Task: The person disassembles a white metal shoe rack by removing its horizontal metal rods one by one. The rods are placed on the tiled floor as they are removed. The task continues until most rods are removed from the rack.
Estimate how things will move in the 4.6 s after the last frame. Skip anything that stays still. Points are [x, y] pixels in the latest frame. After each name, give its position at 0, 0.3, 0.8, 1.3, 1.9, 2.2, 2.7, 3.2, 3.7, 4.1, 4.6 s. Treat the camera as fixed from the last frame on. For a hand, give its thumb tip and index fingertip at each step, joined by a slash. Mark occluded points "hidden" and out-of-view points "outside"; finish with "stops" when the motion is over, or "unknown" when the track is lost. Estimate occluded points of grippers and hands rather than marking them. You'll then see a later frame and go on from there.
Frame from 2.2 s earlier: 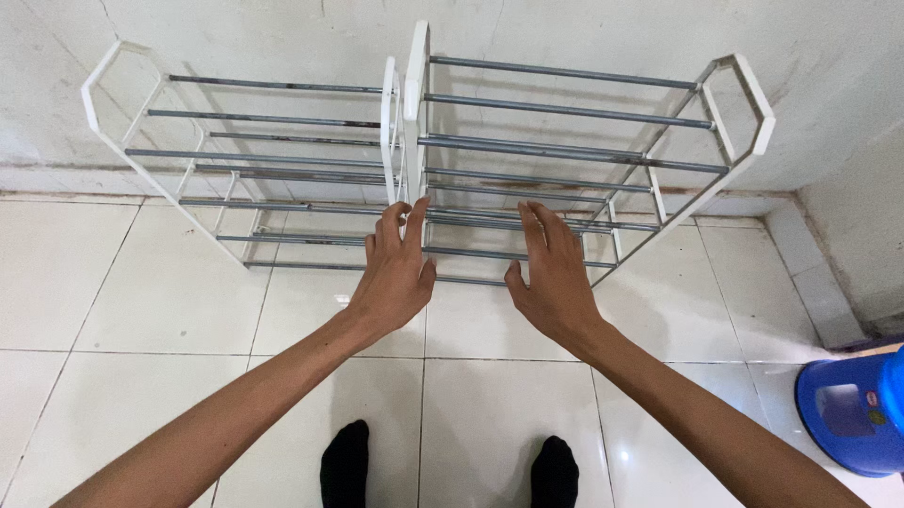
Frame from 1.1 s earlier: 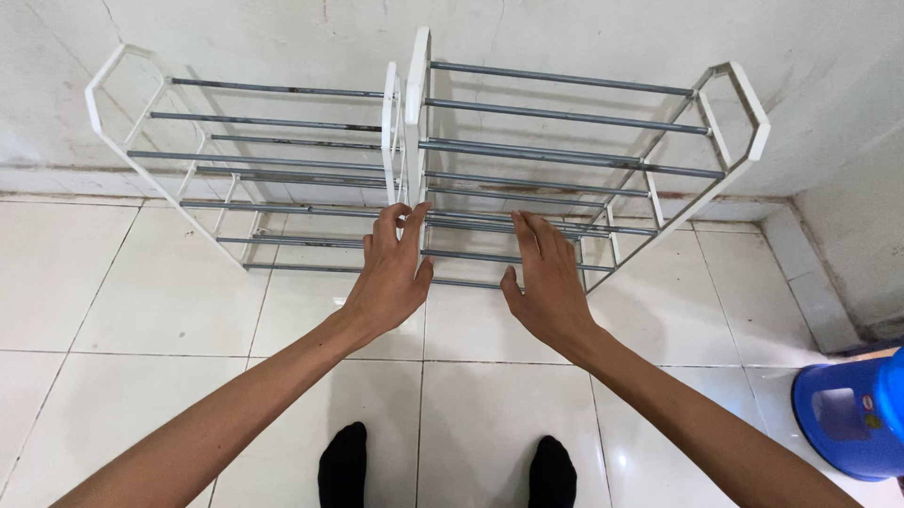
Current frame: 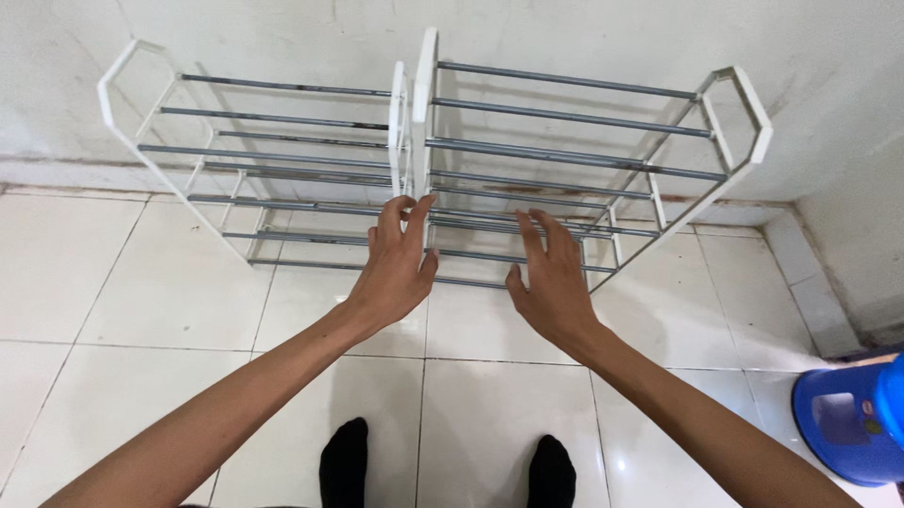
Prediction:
shorter white shoe rack: [282, 174] [282, 174] [282, 174] [282, 174] [282, 174] [282, 174] [277, 171] [303, 202] [316, 196] [336, 195] [343, 193]
taller white shoe rack: [552, 185] [552, 185] [552, 185] [555, 189] [560, 194] [580, 187] [598, 177] [599, 170] [595, 157] [607, 158] [607, 158]
gray metal rod: [267, 157] [267, 157] [267, 157] [267, 157] [267, 157] [267, 157] [258, 160] [295, 193] [310, 193] [333, 193] [341, 192]
left hand: [433, 253]/[430, 197] [402, 212]/[399, 166] [406, 158]/[396, 114] [437, 163]/[433, 151] [425, 166]/[426, 155] [419, 165]/[431, 134] [374, 175]/[379, 173] [419, 200]/[421, 200] [443, 195]/[437, 197] [451, 196]/[452, 192] [452, 196]/[455, 192]
right hand: [515, 270]/[521, 211] [511, 243]/[507, 195] [483, 190]/[477, 153] [477, 184]/[475, 167] [468, 184]/[467, 177] [488, 172]/[490, 166] [514, 149]/[515, 146] [523, 147]/[523, 130] [522, 164]/[525, 143] [474, 208]/[477, 179] [475, 206]/[484, 187]

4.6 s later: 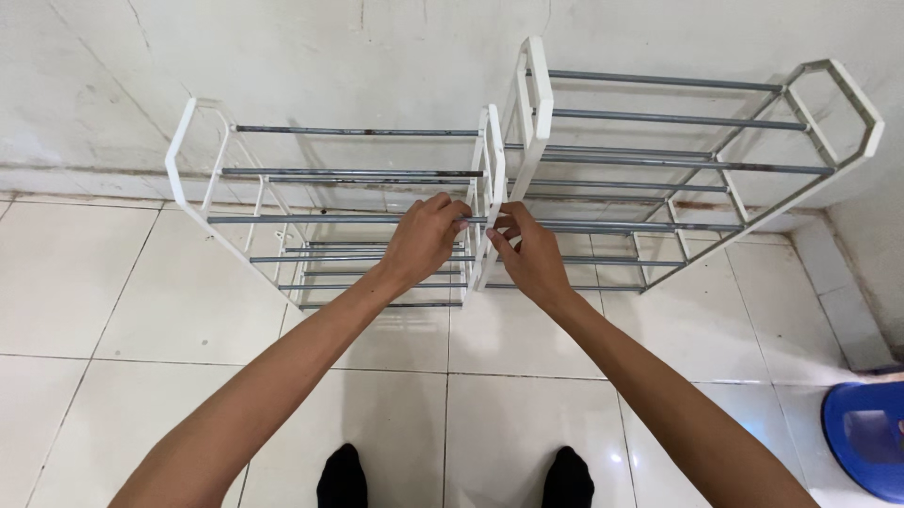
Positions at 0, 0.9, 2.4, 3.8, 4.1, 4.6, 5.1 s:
shorter white shoe rack: [349, 216] [348, 214] [332, 197] [330, 203] stops
gray metal rod: [347, 219] [345, 218] [328, 202] [323, 210] stops
left hand: [464, 222]/[467, 218] [475, 224]/[476, 221] [454, 212]/[456, 212] [438, 227]/[437, 216] [425, 225]/[438, 223] [437, 221]/[427, 229] [441, 228]/[440, 218]
right hand: [488, 232]/[497, 212] [523, 234]/[519, 223] [460, 236]/[471, 217] [456, 232]/[468, 236] stops

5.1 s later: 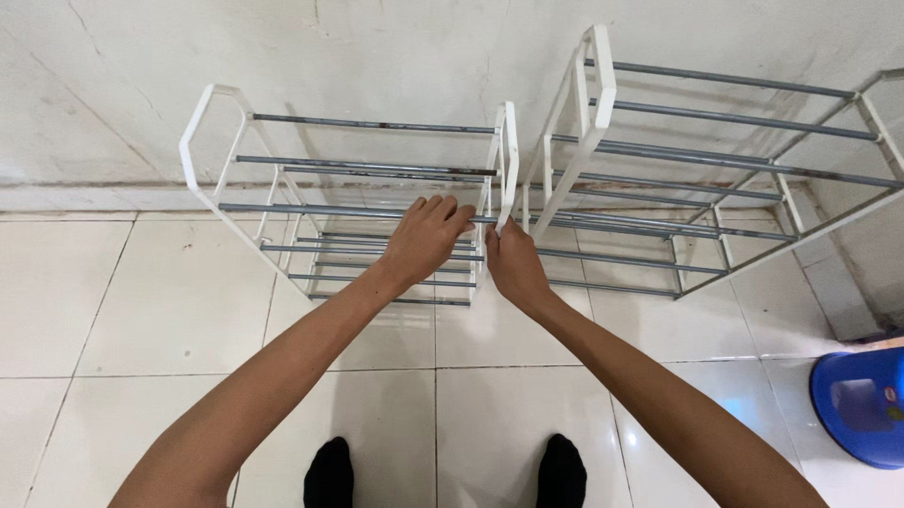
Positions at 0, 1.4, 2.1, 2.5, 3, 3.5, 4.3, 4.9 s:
left hand: [471, 226]/[469, 215] [473, 221]/[465, 215] [468, 219]/[460, 229] [478, 214]/[461, 225] [464, 224]/[476, 221] [471, 218]/[463, 230] [467, 224]/[470, 221] [470, 222]/[457, 235]

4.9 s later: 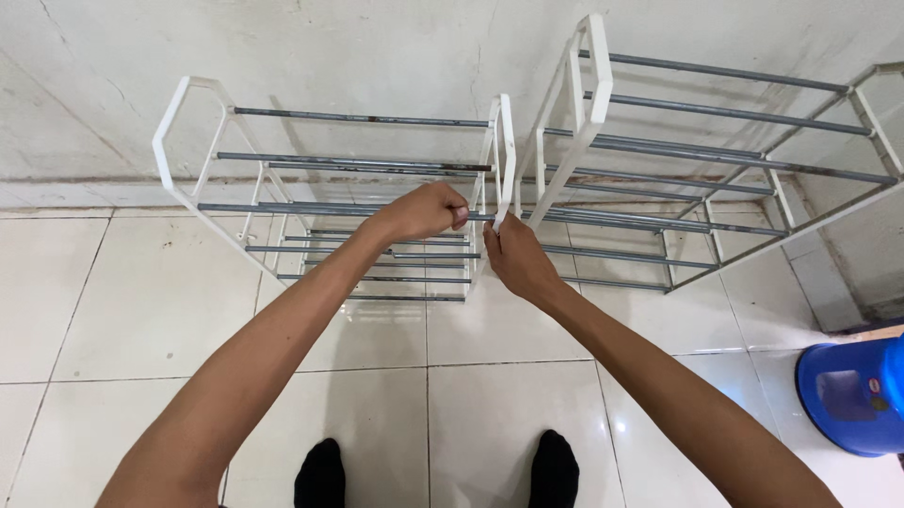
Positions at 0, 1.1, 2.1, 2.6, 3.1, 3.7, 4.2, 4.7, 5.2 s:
shorter white shoe rack: [347, 200] [355, 202] [376, 202] [379, 204] [380, 203] [366, 201] [372, 205] [375, 202] [378, 201]
gray metal rod: [346, 210] [355, 209] [378, 217] [391, 218] [421, 215] [388, 217] stops
left hand: [463, 217]/[450, 230] [453, 215]/[445, 229] [435, 226]/[427, 226] [443, 230]/[434, 228] [310, 191]/[306, 156] [216, 198]/[219, 192] [213, 199]/[219, 194] stops
right hand: [485, 226]/[496, 235] [486, 221]/[494, 232] [520, 228]/[518, 230] [524, 241]/[555, 212] [410, 242]/[402, 206] [310, 223]/[305, 210] [316, 219]/[311, 211] [308, 231]/[313, 214] [306, 216]/[313, 215]

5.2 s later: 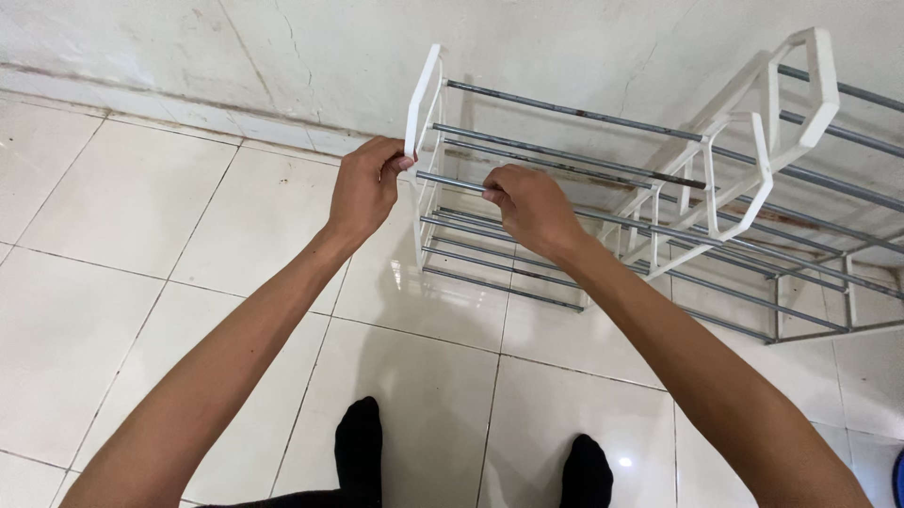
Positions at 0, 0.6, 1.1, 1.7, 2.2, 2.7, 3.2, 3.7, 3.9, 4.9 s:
gray metal rod: [568, 210] [567, 209] [566, 212] [569, 210] [588, 212] [585, 230] [600, 246] [544, 301] [532, 324] [515, 346]
left hand: [405, 156]/[412, 155] [406, 155]/[412, 154] [407, 158]/[416, 155] [403, 160]/[415, 153] [409, 156]/[416, 152] [482, 213]/[485, 200] [472, 228]/[490, 218] [505, 305]/[524, 297] [506, 321]/[513, 320] [494, 342]/[501, 335]
right hand: [486, 193]/[489, 193] [477, 190]/[480, 193] [474, 199]/[479, 193] [472, 196]/[479, 187] [499, 183]/[496, 195] [528, 224]/[523, 214] [619, 258]/[616, 249] [570, 311]/[571, 305] [556, 331]/[556, 329] [537, 355]/[538, 345]

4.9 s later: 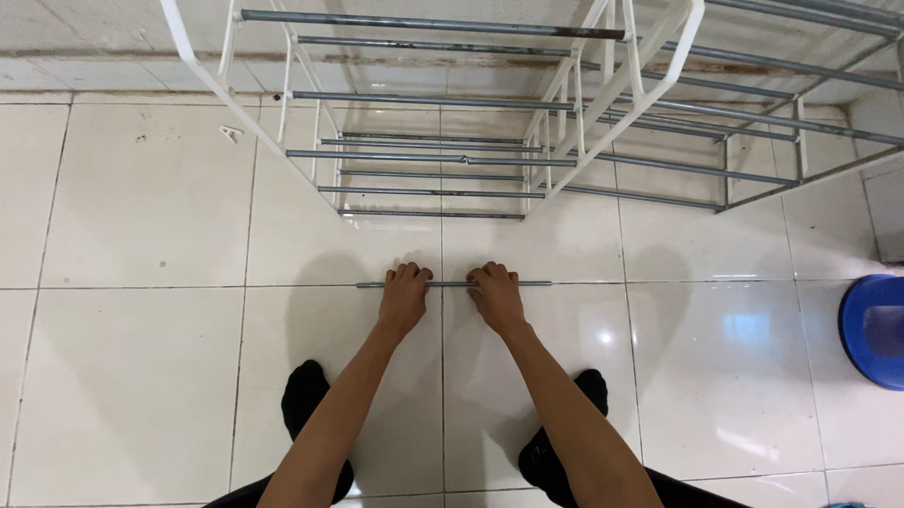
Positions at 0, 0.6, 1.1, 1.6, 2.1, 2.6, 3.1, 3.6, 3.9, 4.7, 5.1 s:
shorter white shoe rack: [435, 96] [435, 96] [435, 96] [435, 96] [427, 103] [424, 102] [422, 101] [428, 101] [422, 98] [419, 98] [412, 97]
gray metal rod: [431, 158] [431, 158] [431, 158] [431, 158] [422, 178] [418, 177] [414, 177] [420, 178] [415, 173] [416, 171] [408, 170]
left hand: [423, 288]/[429, 279] [443, 255]/[453, 248] [477, 224]/[494, 220] [493, 199]/[514, 172] [528, 199]/[551, 176] [533, 198]/[552, 190] [532, 194]/[541, 194] [546, 195]/[557, 180] [531, 197]/[546, 187] [553, 196]/[555, 180] [529, 194]/[541, 192]
right hand: [470, 293]/[470, 282] [477, 272]/[470, 256] [578, 265]/[569, 235] [599, 220]/[618, 168] [585, 193]/[595, 177] [585, 194]/[587, 192] [577, 195]/[584, 191] [574, 197]/[582, 190] [573, 196]/[581, 190] [567, 196]/[575, 191] [560, 198]/[567, 193]

